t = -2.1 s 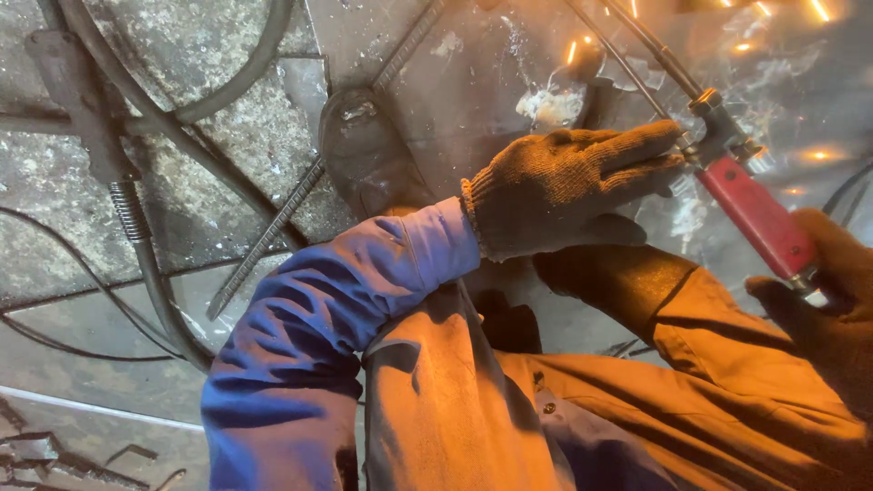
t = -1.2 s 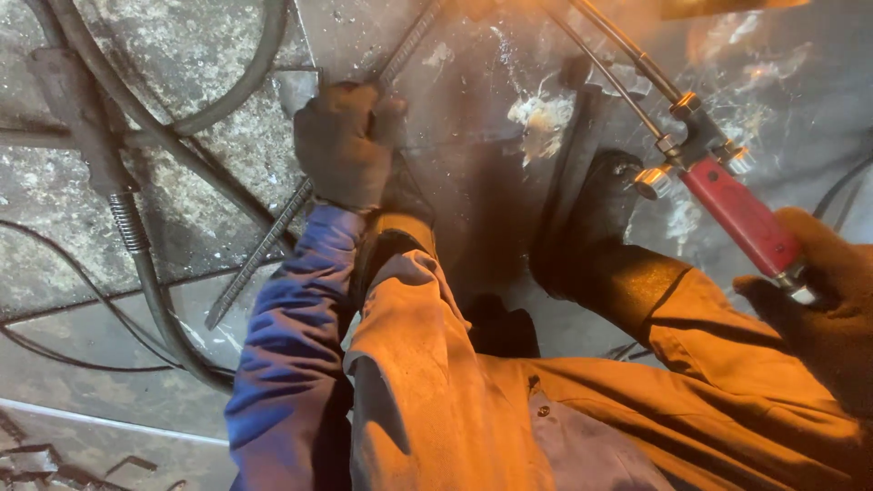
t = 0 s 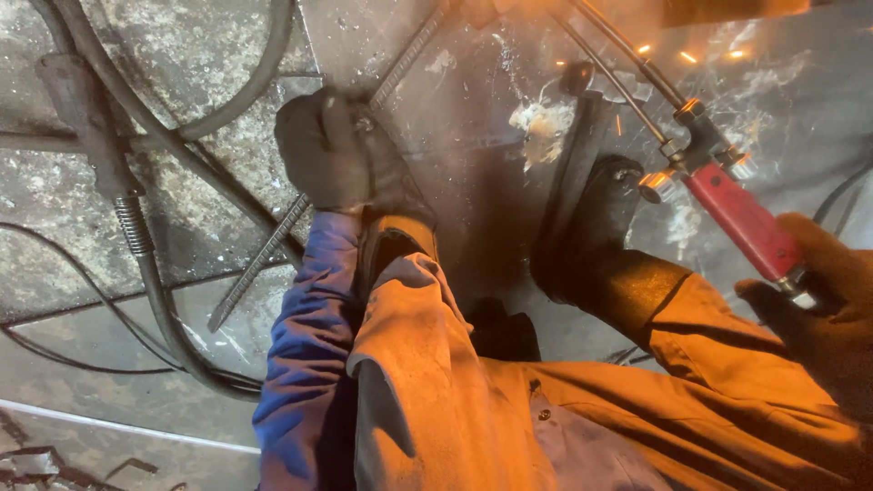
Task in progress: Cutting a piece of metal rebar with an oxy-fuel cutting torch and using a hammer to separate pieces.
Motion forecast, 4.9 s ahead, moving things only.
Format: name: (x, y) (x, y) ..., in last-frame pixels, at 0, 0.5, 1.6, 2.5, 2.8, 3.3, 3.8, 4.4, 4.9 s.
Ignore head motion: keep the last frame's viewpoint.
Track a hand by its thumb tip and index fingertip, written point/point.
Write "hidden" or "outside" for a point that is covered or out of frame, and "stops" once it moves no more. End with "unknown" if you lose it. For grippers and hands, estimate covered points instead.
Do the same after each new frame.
left hand: (334, 102)/(352, 102) (208, 228)/(188, 218) (220, 226)/(213, 220) (218, 227)/(214, 222) (218, 225)/(211, 221) (220, 228)/(211, 221) (216, 227)/(205, 217) stops

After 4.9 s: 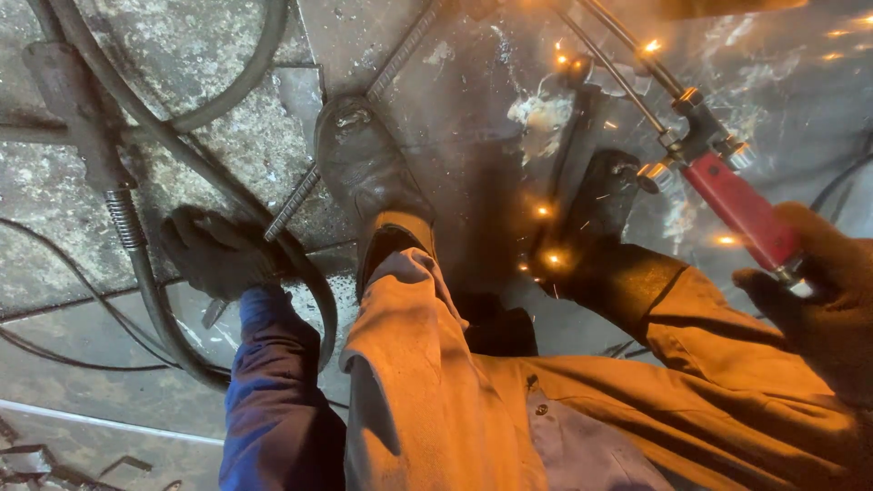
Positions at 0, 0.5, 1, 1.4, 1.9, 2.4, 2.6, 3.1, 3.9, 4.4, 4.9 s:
right hand: (740, 283)/(742, 243) (743, 278)/(744, 233) (740, 279)/(747, 249) (745, 282)/(752, 251) (746, 283)/(755, 245) (741, 286)/(745, 248) (739, 284)/(744, 237) stops

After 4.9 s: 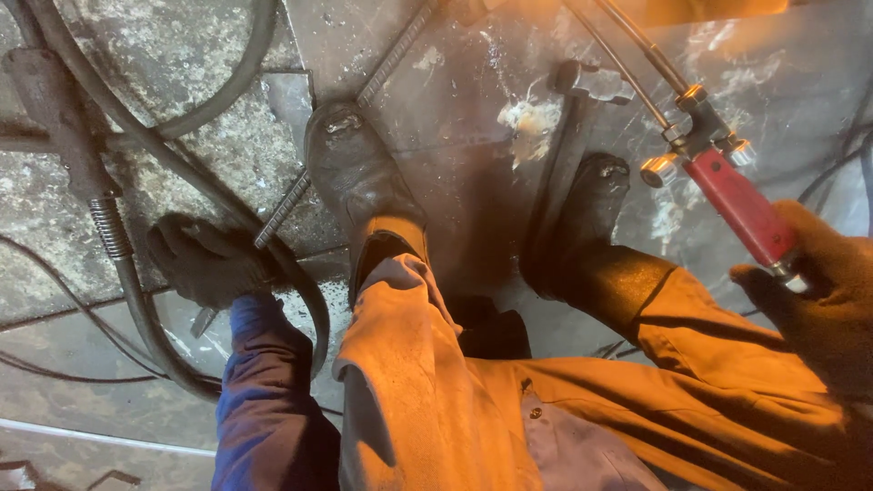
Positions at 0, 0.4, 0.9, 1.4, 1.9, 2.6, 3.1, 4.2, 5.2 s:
red-handled cutting torch: (707, 165) (714, 165) (713, 166) (718, 162) (722, 159) (717, 159) (718, 159) (722, 158) (730, 152)
right hand: (736, 278)/(739, 232) (739, 277)/(743, 230) (735, 276)/(744, 230) (741, 274)/(745, 230) (747, 267)/(748, 233) (745, 271)/(748, 227) (747, 273)/(748, 227) (750, 272)/(753, 229) (756, 263)/(759, 228)

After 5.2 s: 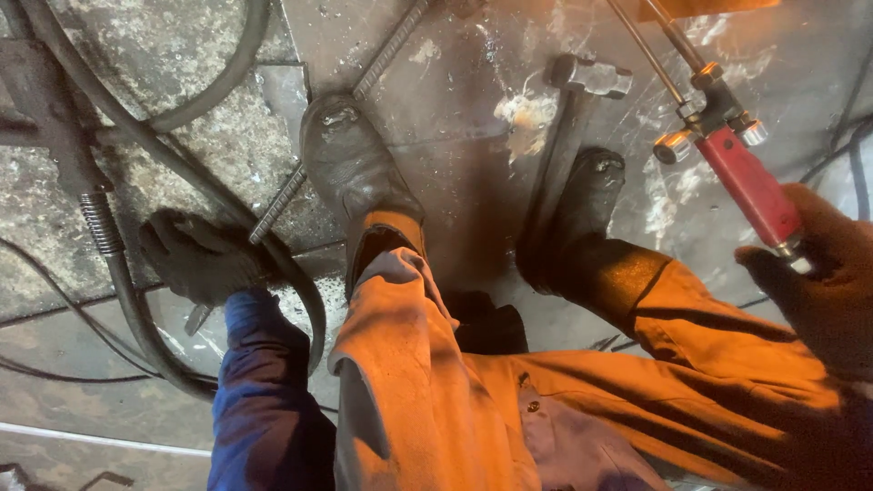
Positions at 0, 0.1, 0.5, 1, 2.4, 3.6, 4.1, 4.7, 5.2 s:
red-handled cutting torch: (718, 145) (718, 143) (713, 147) (708, 149) (703, 157) (712, 151) (716, 151) (701, 166) (700, 170)
right hand: (744, 253)/(747, 218) (743, 256)/(745, 213) (737, 253)/(739, 227) (738, 259)/(738, 212) (734, 264)/(733, 207) (734, 254)/(737, 208) (741, 259)/(743, 217) (737, 276)/(728, 215) (736, 278)/(732, 220)

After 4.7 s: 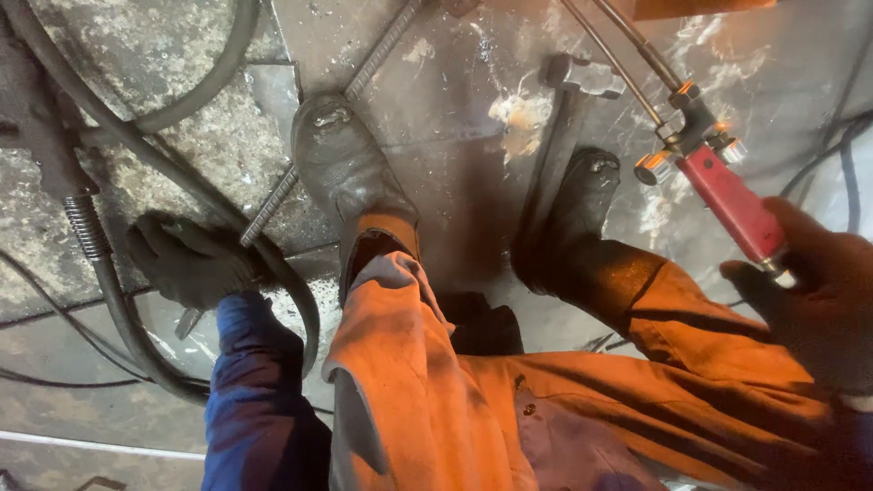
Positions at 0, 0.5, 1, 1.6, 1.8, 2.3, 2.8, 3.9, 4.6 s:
right hand: (736, 275)/(727, 213) (734, 277)/(731, 219) (737, 274)/(737, 218) (741, 271)/(738, 213) (742, 269)/(741, 209) (744, 274)/(745, 202) (745, 275)/(745, 211) (744, 272)/(740, 208) (741, 262)/(738, 213)

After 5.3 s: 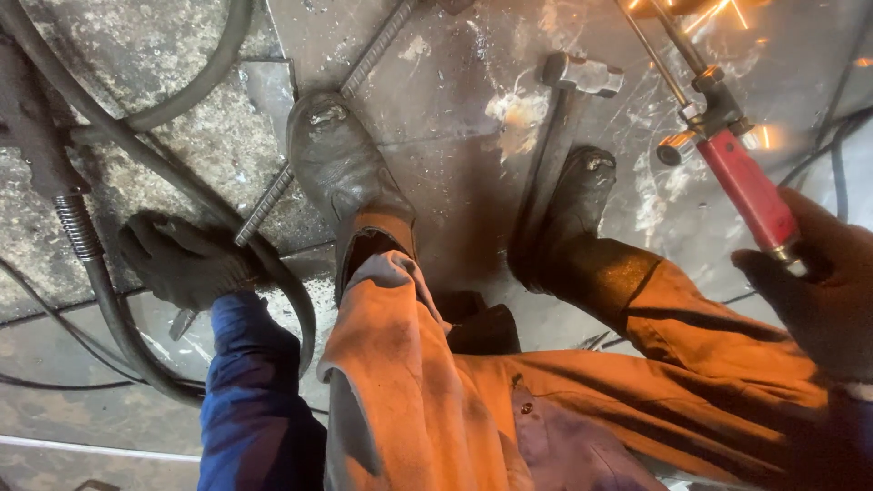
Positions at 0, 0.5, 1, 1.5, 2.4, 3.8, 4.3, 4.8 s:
right hand: (747, 264)/(745, 197) (744, 261)/(741, 197) (743, 262)/(738, 217) (745, 260)/(738, 210) (746, 259)/(750, 191) stops

